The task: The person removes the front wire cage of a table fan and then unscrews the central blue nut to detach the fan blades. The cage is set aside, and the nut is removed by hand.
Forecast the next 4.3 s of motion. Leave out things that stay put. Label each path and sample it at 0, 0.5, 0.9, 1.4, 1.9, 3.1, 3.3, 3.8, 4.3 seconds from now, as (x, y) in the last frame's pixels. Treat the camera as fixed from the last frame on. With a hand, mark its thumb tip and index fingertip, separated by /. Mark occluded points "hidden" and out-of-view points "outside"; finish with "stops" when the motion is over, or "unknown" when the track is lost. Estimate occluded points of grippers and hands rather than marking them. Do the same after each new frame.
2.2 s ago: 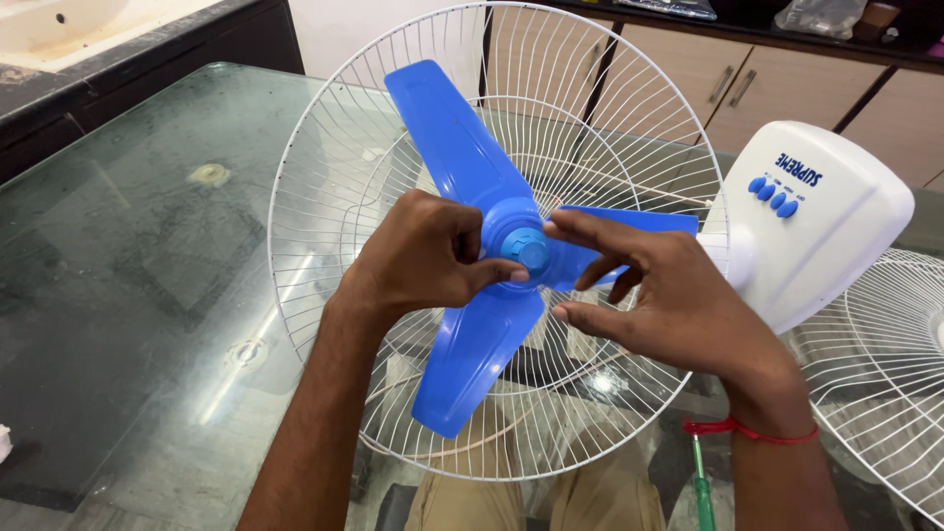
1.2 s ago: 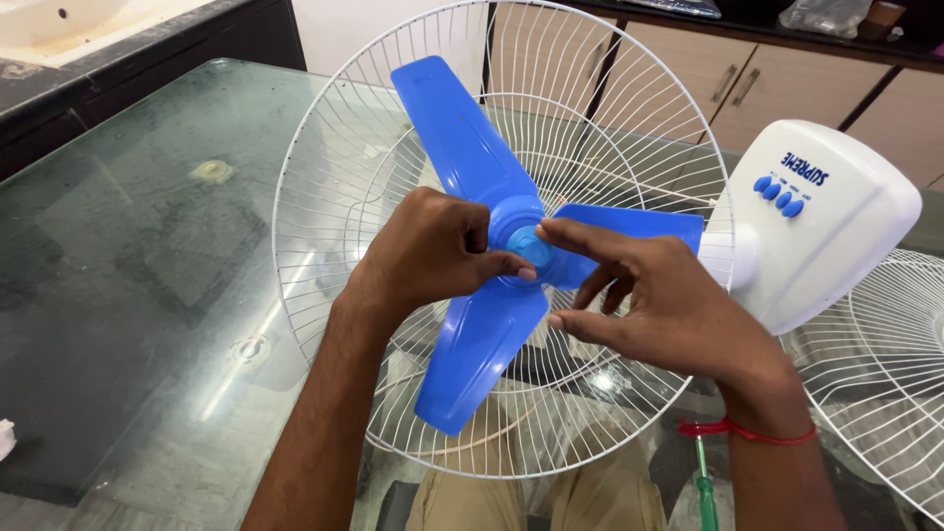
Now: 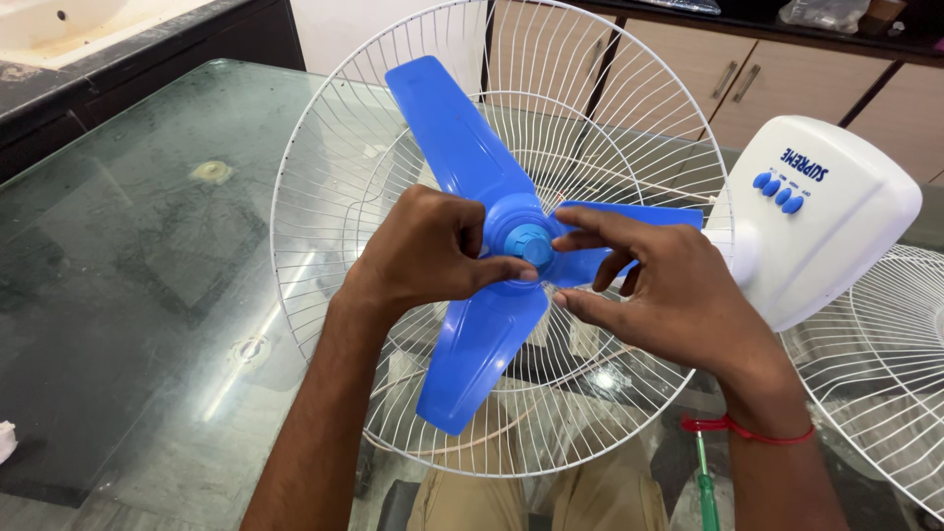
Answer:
left hand: (521, 277)/(468, 261) (518, 253)/(467, 259) (527, 278)/(469, 260) (518, 251)/(465, 262) (516, 254)/(466, 259) (523, 272)/(467, 260) (523, 258)/(466, 258) (521, 279)/(466, 258) (512, 250)/(463, 263)
right hand: (561, 305)/(556, 207) (564, 326)/(550, 224) (560, 325)/(551, 199) (573, 320)/(562, 220) (566, 329)/(553, 225) (559, 319)/(551, 201) (567, 322)/(555, 218) (554, 318)/(548, 196) (570, 313)/(560, 209)

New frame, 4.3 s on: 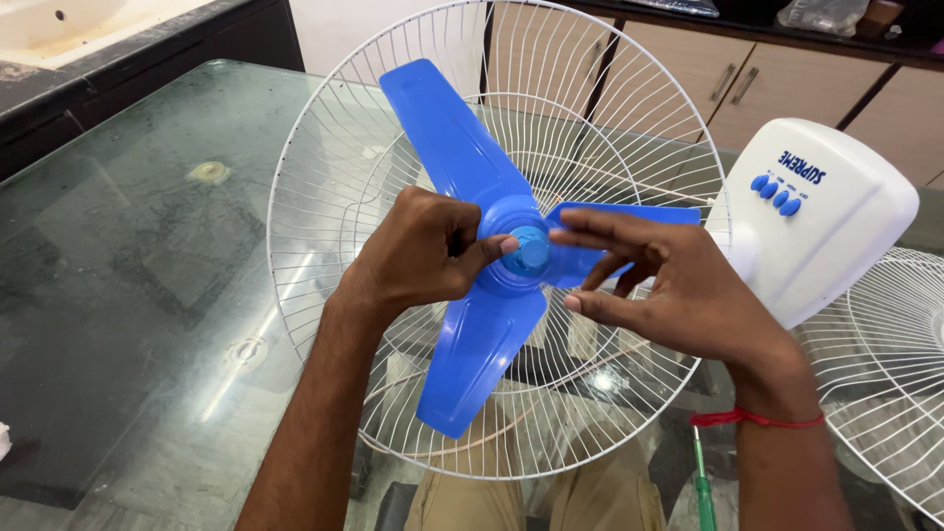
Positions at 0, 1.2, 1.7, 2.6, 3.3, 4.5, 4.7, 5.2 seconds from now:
left hand: (512, 251)/(462, 264) (515, 261)/(466, 259) (528, 284)/(481, 256) (521, 283)/(469, 260) (512, 252)/(458, 261) (525, 282)/(467, 260) (525, 269)/(468, 258) (518, 256)/(463, 260)
right hand: (569, 314)/(560, 210) (560, 327)/(549, 221) (562, 308)/(556, 194) (563, 304)/(562, 188) (593, 337)/(565, 224) (563, 319)/(541, 204) (579, 327)/(552, 207) (600, 337)/(569, 228)

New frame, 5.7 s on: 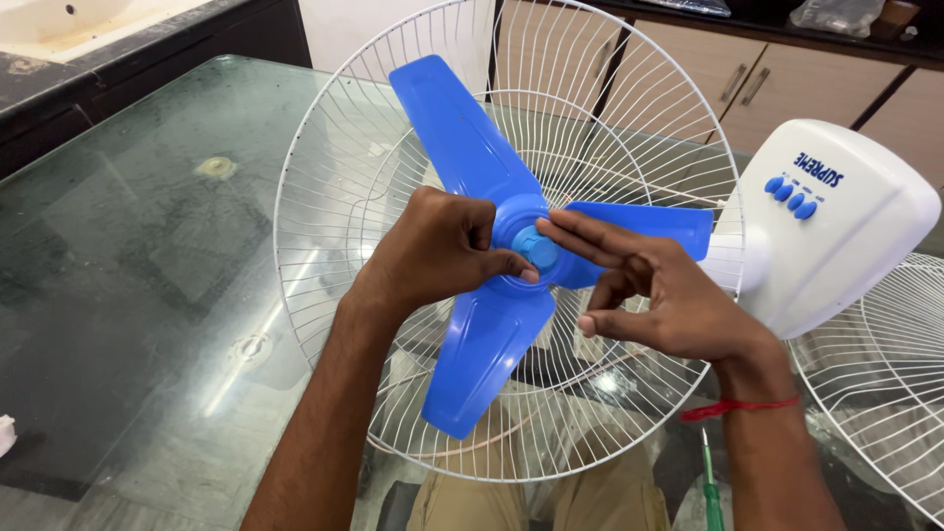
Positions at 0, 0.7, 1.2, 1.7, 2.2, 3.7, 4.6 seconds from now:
left hand: (531, 271)/(476, 260) (534, 281)/(473, 259) (521, 259)/(470, 265) (525, 260)/(466, 262) (531, 279)/(472, 259) (526, 266)/(462, 263) (527, 291)/(468, 263)
right hand: (581, 330)/(557, 209) (572, 321)/(557, 202) (606, 339)/(573, 227) (596, 336)/(564, 220) (588, 305)/(576, 195) (597, 311)/(578, 207) (586, 302)/(577, 191)

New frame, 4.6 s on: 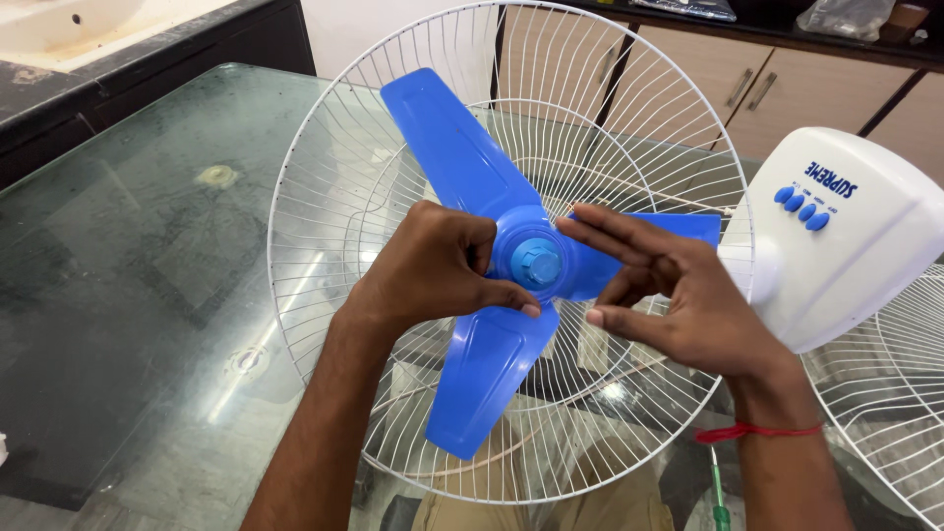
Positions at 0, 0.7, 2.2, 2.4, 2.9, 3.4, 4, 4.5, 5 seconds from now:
left hand: (530, 309)/(470, 280) (528, 278)/(464, 278) (497, 285)/(475, 264) (501, 286)/(485, 259) (512, 301)/(507, 257) (530, 287)/(494, 263) (527, 298)/(487, 273) (530, 288)/(496, 273) (532, 282)/(491, 272)
right hand: (590, 321)/(581, 208) (590, 303)/(578, 226) (533, 296)/(549, 240) (543, 298)/(528, 247) (536, 290)/(560, 255) (566, 293)/(548, 249) (574, 292)/(568, 248) (560, 315)/(544, 247) (567, 306)/(558, 257)

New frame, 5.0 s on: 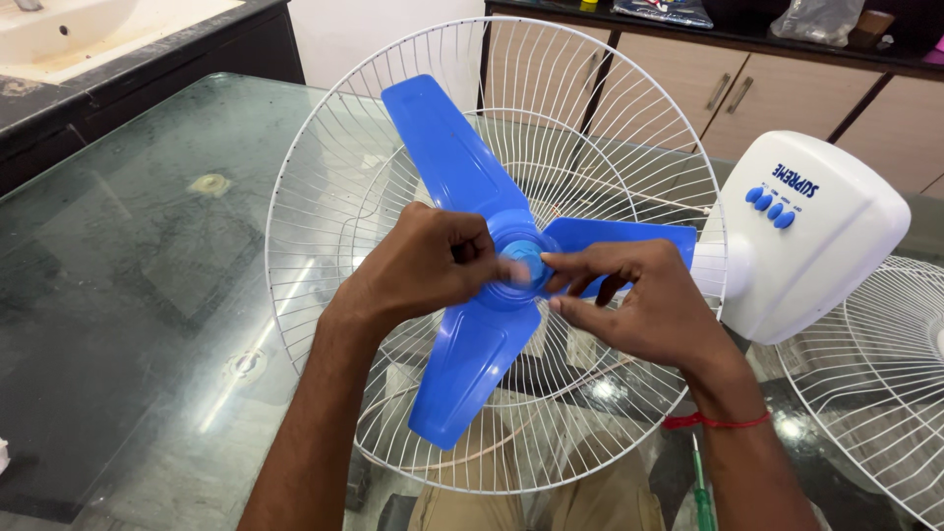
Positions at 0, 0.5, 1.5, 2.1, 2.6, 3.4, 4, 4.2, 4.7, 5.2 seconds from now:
left hand: (518, 281)/(478, 272) (513, 290)/(475, 278) (498, 260)/(475, 273) (504, 286)/(497, 254) (510, 251)/(489, 250) (507, 266)/(466, 251) (512, 208)/(472, 223) (498, 236)/(478, 232) (492, 271)/(503, 250) (524, 290)/(485, 255)
right hand: (552, 303)/(543, 256) (541, 311)/(530, 255) (511, 284)/(551, 275) (539, 292)/(529, 245) (543, 317)/(540, 294) (551, 316)/(541, 264) (537, 297)/(526, 241) (529, 296)/(514, 245) (528, 286)/(547, 276) (543, 298)/(534, 252)

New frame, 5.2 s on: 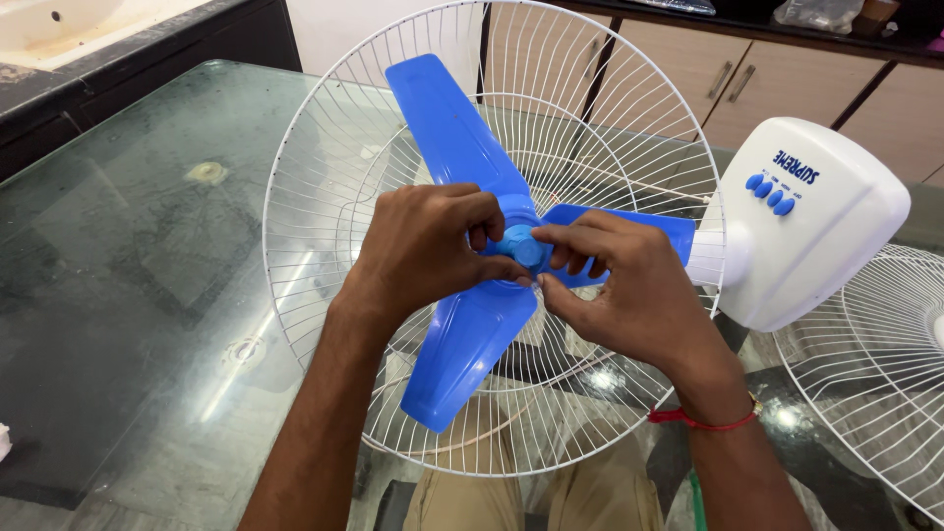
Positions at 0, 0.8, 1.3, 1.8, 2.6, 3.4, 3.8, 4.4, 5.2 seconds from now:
left hand: (524, 276)/(485, 241) (519, 268)/(467, 251) (505, 251)/(456, 236) (518, 282)/(468, 256) (516, 264)/(467, 251) (511, 232)/(462, 240) (523, 296)/(521, 228) (512, 282)/(543, 205) (497, 267)/(517, 207)
right hand: (543, 284)/(534, 237) (554, 285)/(539, 232) (559, 298)/(542, 261) (558, 284)/(544, 238) (558, 285)/(544, 251) (559, 302)/(544, 270) (544, 283)/(533, 230) (523, 271)/(553, 261) (528, 274)/(550, 253)

